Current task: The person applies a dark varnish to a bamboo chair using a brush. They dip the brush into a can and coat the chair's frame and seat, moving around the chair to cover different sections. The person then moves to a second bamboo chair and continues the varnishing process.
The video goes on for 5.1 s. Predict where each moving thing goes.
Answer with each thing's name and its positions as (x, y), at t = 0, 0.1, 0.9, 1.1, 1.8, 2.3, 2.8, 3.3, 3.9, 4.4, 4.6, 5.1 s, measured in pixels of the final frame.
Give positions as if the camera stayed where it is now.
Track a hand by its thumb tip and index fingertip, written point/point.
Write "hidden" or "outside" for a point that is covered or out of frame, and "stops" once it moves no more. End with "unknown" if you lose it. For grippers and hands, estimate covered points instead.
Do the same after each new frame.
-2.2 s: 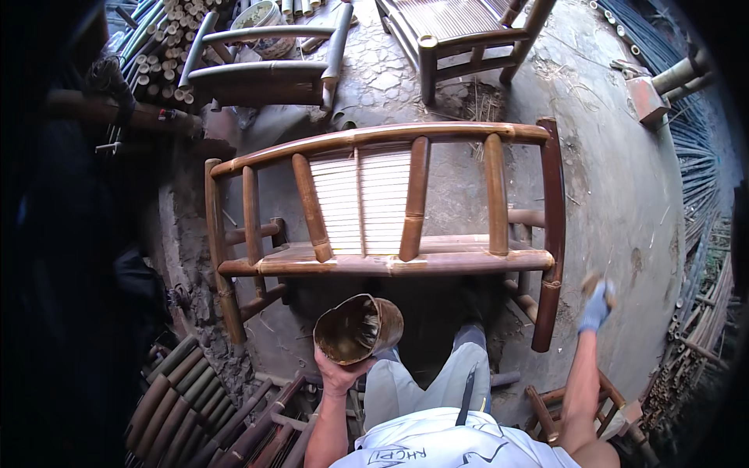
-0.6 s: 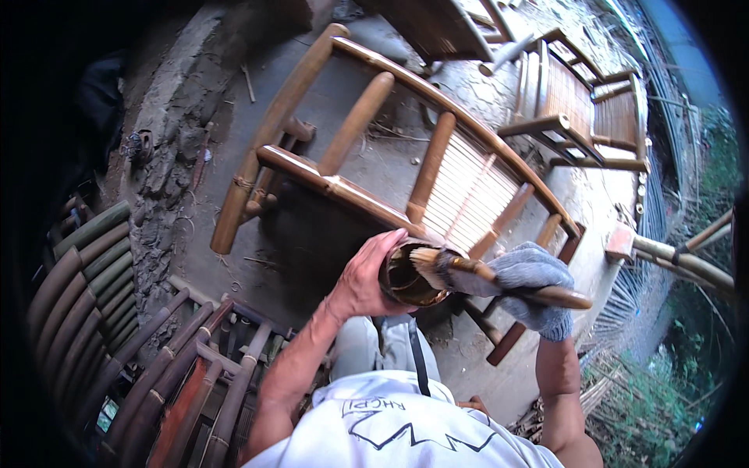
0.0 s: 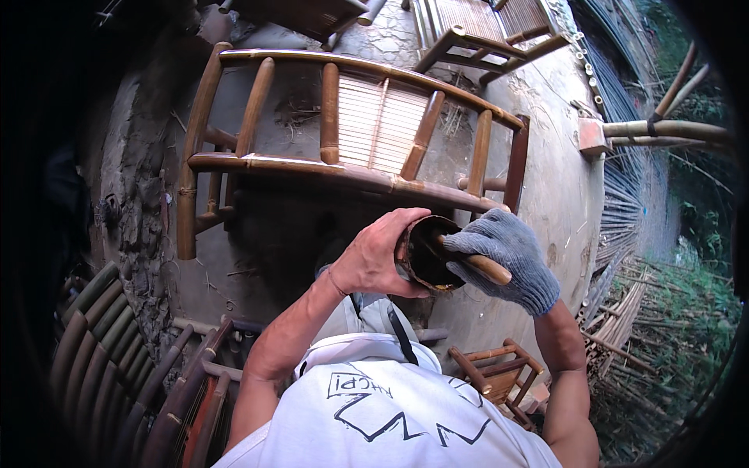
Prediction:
golden-brown varnish can: (433, 253) (441, 263) (321, 261) (249, 237) (248, 193) (283, 187) (308, 176) (328, 167) (301, 182) (235, 255) (225, 258) (227, 272)
wooden-handled paintbrush: (462, 254) (474, 268) (413, 200) (317, 176) (359, 183) (494, 208) (458, 187) (494, 194) (507, 226) (396, 208) (327, 196) (209, 183)
left hand: (421, 287)/(431, 212) (429, 297)/(441, 225) (332, 292)/(297, 232) (270, 271)/(232, 214) (254, 240)/(207, 187) (283, 228)/(240, 183) (313, 216)/(267, 165) (337, 201)/(290, 155) (298, 223)/(268, 176) (237, 288)/(200, 259) (238, 288)/(197, 264) (240, 285)/(216, 275)
right hand: (454, 264)/(453, 246) (464, 277)/(463, 259) (424, 196)/(419, 186) (317, 174)/(317, 165) (352, 183)/(358, 172) (491, 204)/(492, 204) (460, 180)/(461, 187) (497, 189)/(496, 194) (506, 223)/(508, 225) (387, 205)/(395, 206) (320, 200)/(323, 196) (206, 186)/(205, 181)

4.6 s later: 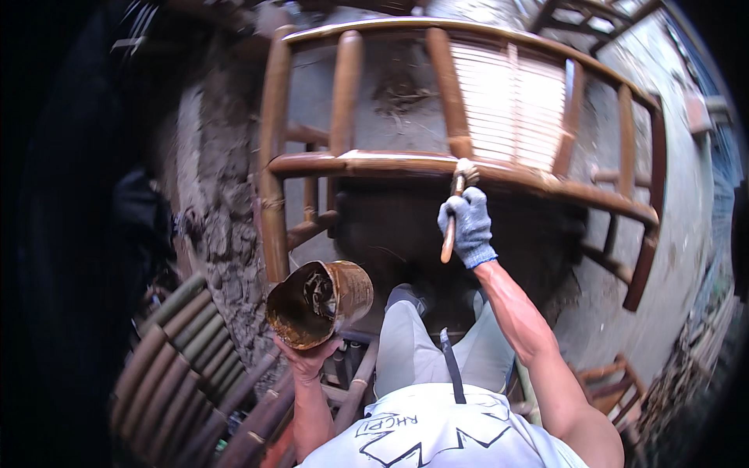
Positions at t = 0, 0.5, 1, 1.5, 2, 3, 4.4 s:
golden-brown varnish can: (318, 303) (327, 302) (340, 277) (356, 257) (355, 260) (359, 253) (429, 266)
wooden-handled paintbrush: (455, 207) (294, 197) (398, 204) (484, 116) (353, 38) (344, 97) (428, 265)
left hand: (338, 342)/(281, 310) (343, 319)/(313, 305) (351, 294)/(324, 276) (365, 276)/(341, 253) (365, 279)/(336, 259) (368, 272)/(341, 250) (433, 285)/(418, 247)
right hand: (446, 212)/(450, 208) (291, 201)/(289, 195) (395, 204)/(397, 206) (488, 131)/(492, 101) (353, 38)/(349, 29) (353, 90)/(344, 83) (434, 268)/(428, 265)

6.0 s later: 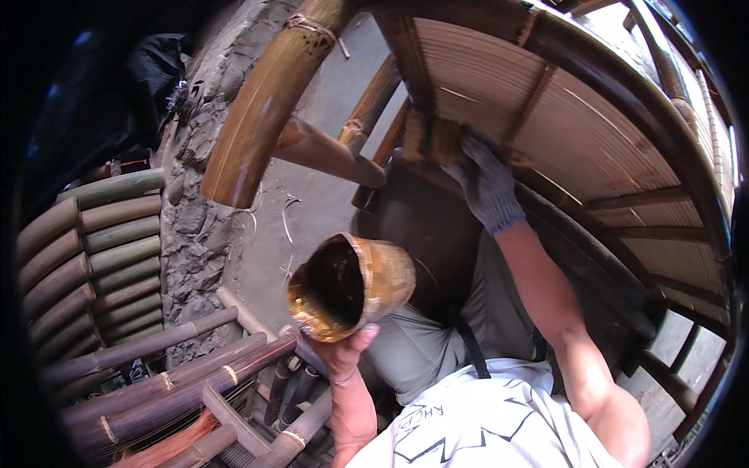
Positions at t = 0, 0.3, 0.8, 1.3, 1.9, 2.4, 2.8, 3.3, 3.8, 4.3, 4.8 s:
golden-brown varnish can: (350, 287) (257, 308) (237, 319) (252, 312) (257, 318) (254, 316) (247, 318) (247, 317) (247, 308) (250, 322) (253, 319)
wooden-handled paintbrush: (456, 145) (350, 133) (387, 186) (394, 174) (347, 187) (363, 133) (410, 153) (379, 151) (400, 177) (399, 144) (357, 235)
left hand: (369, 331)/(310, 280) (259, 341)/(227, 310) (229, 355)/(213, 324) (243, 341)/(228, 315) (254, 342)/(236, 325) (251, 341)/(231, 321) (240, 343)/(223, 320) (239, 342)/(223, 318) (238, 336)/(224, 309) (242, 349)/(230, 323) (243, 346)/(231, 321)
right hand: (473, 144)/(463, 132) (377, 126)/(365, 114) (402, 184)/(395, 175) (397, 183)/(394, 173) (354, 197)/(327, 187) (375, 140)/(371, 120) (389, 145)/(390, 131) (376, 156)/(372, 142) (396, 172)/(399, 159) (402, 145)/(400, 134) (359, 234)/(356, 227)

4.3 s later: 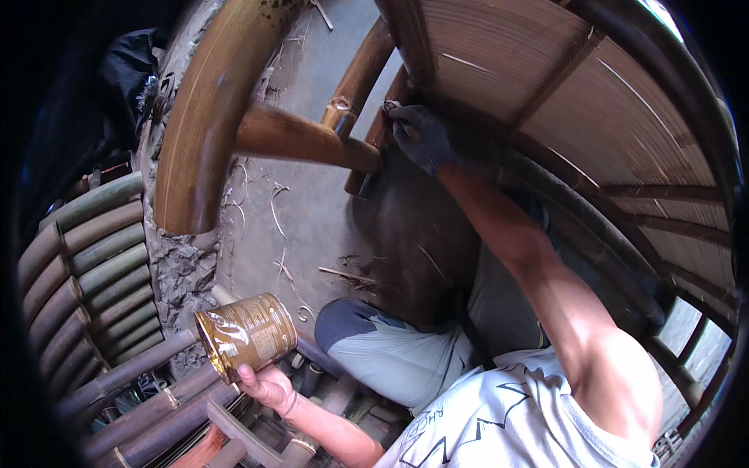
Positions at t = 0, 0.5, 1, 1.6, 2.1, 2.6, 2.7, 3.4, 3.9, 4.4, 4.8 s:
golden-brown varnish can: (245, 336) (248, 333) (245, 329) (248, 319) (318, 293) (499, 282) (512, 279) (474, 269) (398, 259) (369, 276) (377, 271)
wooden-handled paintbrush: (399, 119) (355, 225) (394, 130) (460, 121) (550, 166) (559, 308) (562, 294) (534, 256) (495, 6) (416, 92) (428, 105)
left hand: (239, 369)/(224, 338) (240, 366)/(225, 336) (239, 365)/(223, 334) (242, 357)/(218, 323) (330, 340)/(277, 276) (508, 321)/(474, 234) (513, 321)/(482, 232) (495, 311)/(452, 223) (428, 301)/(361, 237) (399, 314)/(342, 260) (402, 312)/(348, 255)
right hand: (402, 121)/(399, 108) (357, 224)/(354, 217) (389, 134)/(388, 125) (456, 140)/(456, 122) (550, 174)/(552, 151) (569, 319)/(556, 292) (549, 306)/(531, 286) (536, 277)/(530, 237) (500, 59)/(489, 17) (425, 91)/(411, 82) (424, 108)/(410, 98)

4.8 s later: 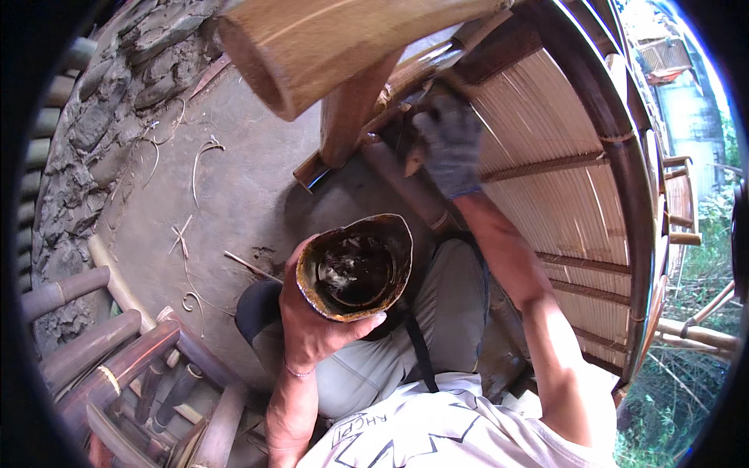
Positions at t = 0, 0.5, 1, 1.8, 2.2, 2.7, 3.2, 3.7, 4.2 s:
golden-brown varnish can: (353, 268) (354, 271) (424, 251) (478, 216) (495, 217) (483, 207) (441, 193) (457, 207) (523, 278)
wooden-handled paintbrush: (427, 131) (419, 181) (469, 221) (534, 324) (554, 361) (539, 326) (515, 297) (530, 301) (578, 334)
left hand: (374, 316)/(318, 243) (376, 320)/(318, 248) (432, 305)/(381, 211) (475, 249)/(474, 172) (505, 238)/(496, 188) (487, 228)/(479, 183) (443, 203)/(424, 160) (459, 221)/(440, 178) (506, 313)/(526, 247)
right hand: (420, 132)/(417, 118) (413, 188)/(416, 182) (462, 237)/(461, 229) (523, 328)/(529, 318) (556, 364)/(555, 361) (538, 324)/(540, 325) (513, 292)/(524, 291) (513, 298)/(530, 298) (570, 337)/(581, 330)

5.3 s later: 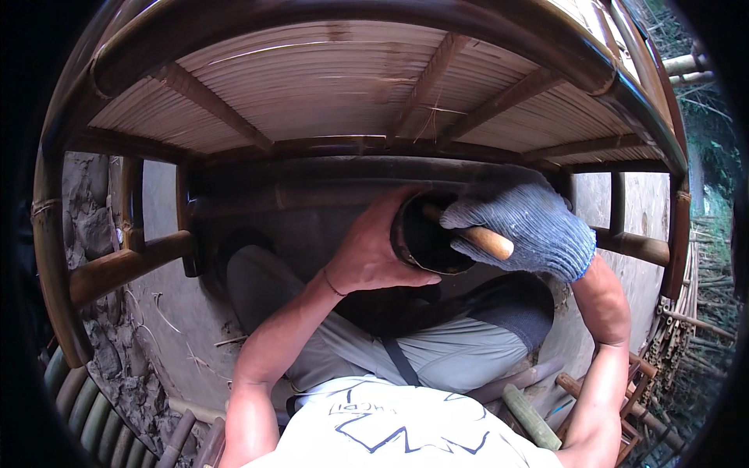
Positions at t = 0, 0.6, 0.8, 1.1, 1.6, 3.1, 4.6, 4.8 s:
golden-brown varnish can: (434, 233) (333, 253) (241, 287) (165, 318) (161, 315) (166, 245) (182, 321) (187, 334)
wooden-handled paintbrush: (466, 230) (419, 145) (283, 158) (199, 184) (270, 184) (582, 214) (317, 162) (248, 182)
left hand: (433, 278)/(423, 189) (350, 298)/(292, 216) (274, 328)/(203, 271) (191, 351)/(145, 315) (176, 353)/(132, 321) (137, 290)/(132, 277) (190, 356)/(152, 334) (195, 365)/(162, 346)
right hand: (469, 240)/(447, 216) (453, 144)/(447, 114) (300, 144)/(288, 143) (192, 177)/(196, 183) (264, 182)/(271, 182) (580, 209)/(579, 213) (307, 168)/(321, 160) (239, 186)/(245, 179)

